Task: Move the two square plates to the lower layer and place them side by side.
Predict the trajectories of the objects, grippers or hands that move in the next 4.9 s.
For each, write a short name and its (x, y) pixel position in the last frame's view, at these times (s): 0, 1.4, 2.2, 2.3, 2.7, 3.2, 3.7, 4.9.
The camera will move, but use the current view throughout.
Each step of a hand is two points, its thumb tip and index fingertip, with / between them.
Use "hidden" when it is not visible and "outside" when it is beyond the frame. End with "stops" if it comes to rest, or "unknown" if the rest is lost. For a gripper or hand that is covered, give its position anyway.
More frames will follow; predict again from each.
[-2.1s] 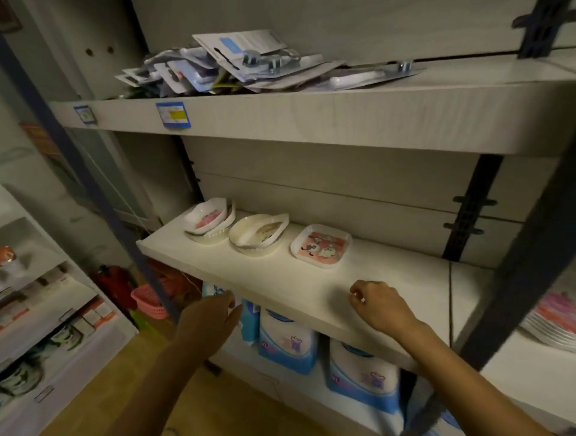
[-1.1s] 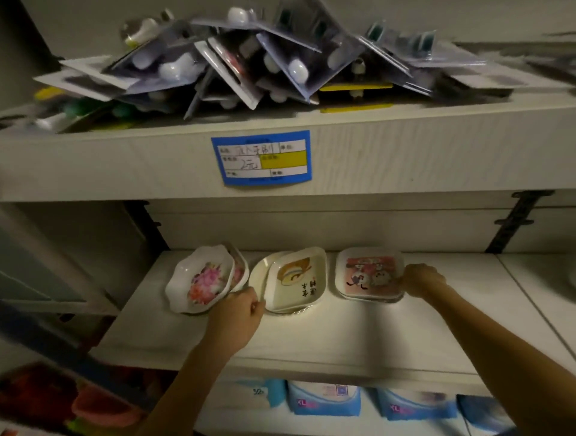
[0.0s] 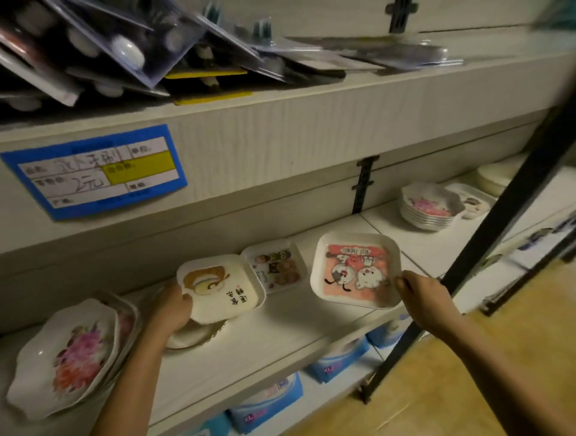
square plate with pink cartoon print: (356, 270) outside (566, 197) (552, 188) (491, 188) (483, 194) hidden hidden
square plate with bread picture and Chinese characters: (220, 288) (542, 289) (490, 213) (485, 208) (475, 200) (477, 195) (466, 195) (465, 195)
left hand: (184, 292)/(181, 284) (541, 271)/(528, 273) (491, 201)/(487, 203) (487, 198)/(481, 201) (482, 195)/(473, 200) (482, 191)/(481, 196) (469, 184)/(455, 188) (503, 247)/(495, 257)
right hand: (394, 275)/(396, 293) outside outside (568, 186)/outside (509, 180)/(501, 187) (501, 180)/(498, 190) (543, 169)/(540, 184) (517, 215)/(520, 219)

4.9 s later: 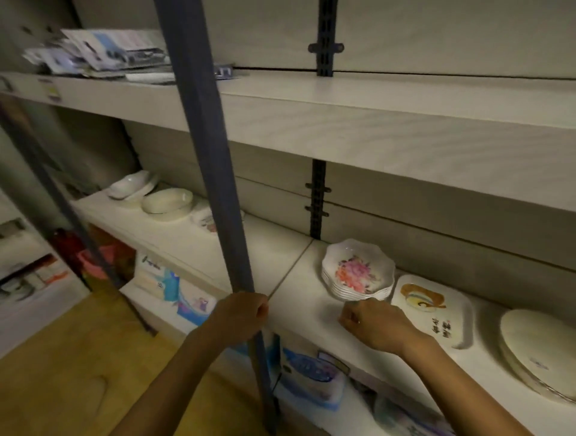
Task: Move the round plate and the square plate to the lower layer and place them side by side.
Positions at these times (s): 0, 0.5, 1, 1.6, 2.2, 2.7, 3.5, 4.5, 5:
square Happy Easter owl plate: (207, 219) (207, 219) (207, 219) (213, 218) (208, 220) (187, 230) (166, 233) (165, 357) outside
round cream plate: (167, 202) (167, 202) (167, 202) (167, 202) (167, 202) (168, 204) (156, 204) (155, 264) (204, 340)
left hand: (268, 302)/(264, 309) (119, 294)/(112, 306) (86, 254)/(84, 264) (106, 208)/(102, 216) (136, 197)/(132, 211) (144, 212)/(139, 215) (135, 200)/(123, 204) (127, 246)/(106, 256) (167, 315)/(141, 332)
right hand: (339, 310)/(348, 324) (202, 305)/(215, 312) (172, 259)/(186, 262) (211, 222)/(213, 233) (207, 225)/(209, 236) (185, 242)/(177, 253) (167, 248)/(160, 259) (162, 415)/outside outside

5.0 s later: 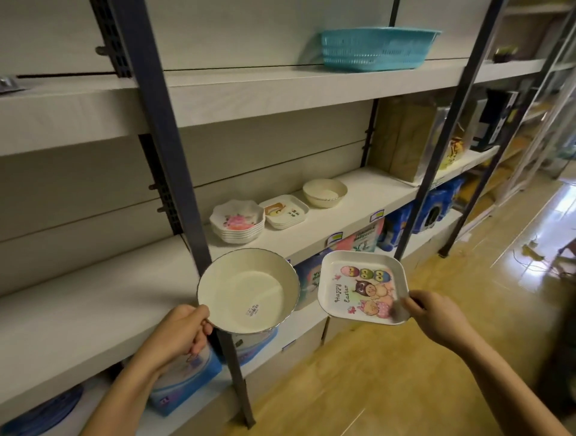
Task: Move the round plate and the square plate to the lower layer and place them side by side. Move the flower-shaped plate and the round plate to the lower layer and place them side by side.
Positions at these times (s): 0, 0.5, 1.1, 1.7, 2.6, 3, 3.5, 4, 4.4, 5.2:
square Happy Easter owl plate: (364, 287) (357, 230) (309, 200) (285, 208) stops
round cream plate: (248, 290) (270, 228) (252, 206) (254, 205) (322, 187) stops
left hand: (208, 309)/(210, 332) (248, 236)/(256, 249) (245, 213)/(259, 222) (252, 211)/(269, 218) (323, 187)/(334, 189) (322, 183)/(320, 196) (302, 209)/(297, 221) (260, 284)/(260, 292) (165, 367)/(168, 378) outside
right hand: (399, 294)/(400, 311) (382, 232)/(385, 246) (329, 194)/(333, 204) (303, 195)/(308, 200) (379, 178)/(377, 184) (370, 175)/(368, 182) (331, 187)/(334, 192) (289, 240)/(288, 247) (224, 289)/(215, 294) outside

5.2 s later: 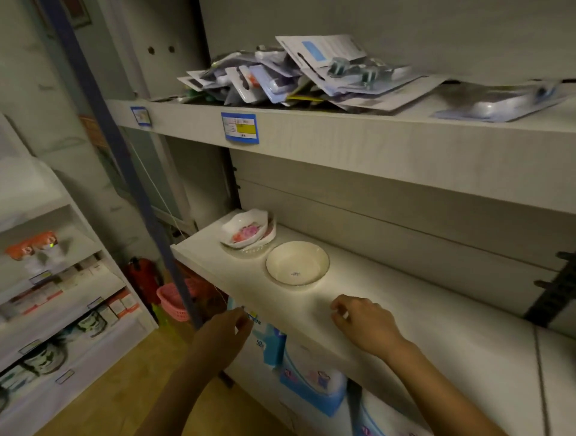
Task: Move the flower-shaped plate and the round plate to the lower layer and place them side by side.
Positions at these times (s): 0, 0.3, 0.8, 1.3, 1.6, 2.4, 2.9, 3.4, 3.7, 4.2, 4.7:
round cream plate: (297, 263) (297, 263) (299, 265) (305, 273) (306, 280) (343, 330) outside hidden hidden hidden hidden
flower-shaped plate with pink floral print: (244, 228) (244, 228) (244, 228) (244, 228) (244, 229) (281, 237) (392, 378) outside outside outside outside
left hand: (253, 317)/(254, 322) (241, 279)/(240, 285) (216, 240)/(210, 244) (223, 226)/(216, 239) (221, 235)/(213, 242) (251, 236)/(242, 244) (338, 352)/(326, 374) outside outside outside outside
right hand: (332, 306)/(329, 302) (324, 286)/(326, 281) (306, 275)/(316, 282) (312, 295)/(320, 297) (312, 303)/(324, 305) (355, 373)/(367, 374) outside unknown

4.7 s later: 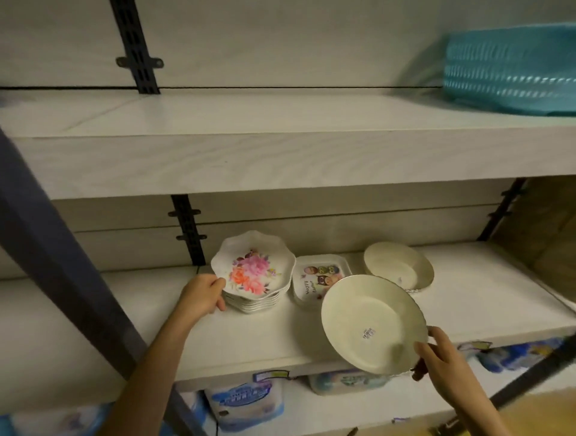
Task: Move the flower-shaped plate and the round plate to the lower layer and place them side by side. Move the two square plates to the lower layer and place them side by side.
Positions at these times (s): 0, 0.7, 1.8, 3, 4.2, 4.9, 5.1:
round cream plate: (373, 325) (365, 308) (398, 259) hidden hidden hidden hidden
left hand: (220, 281)/(224, 294) (225, 272)/(220, 292) (267, 290)/(262, 306) outside outside outside outside
right hand: (417, 345)/(411, 337) (404, 320)/(398, 317) (425, 269)/(423, 279) (168, 387)/(160, 382) outside outside outside

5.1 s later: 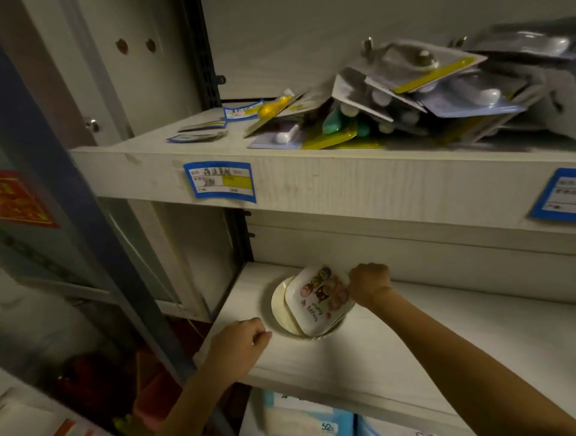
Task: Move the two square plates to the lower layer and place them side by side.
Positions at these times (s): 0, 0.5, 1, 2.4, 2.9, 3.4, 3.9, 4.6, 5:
square Happy Easter owl plate: (320, 298) (374, 280) (441, 316) outside hidden hidden hidden outside outside
square plate with green leaf print: hidden (315, 298) (321, 297) outside outside outside outside outside outside
left hand: (271, 328)/(261, 342) (296, 303)/(290, 319) (302, 310)/(297, 316) (548, 376)/(551, 415) outside outside outside outside outside
right hand: (356, 278)/(357, 281) (418, 279)/(425, 296) (496, 329)/(493, 344) outside unknown

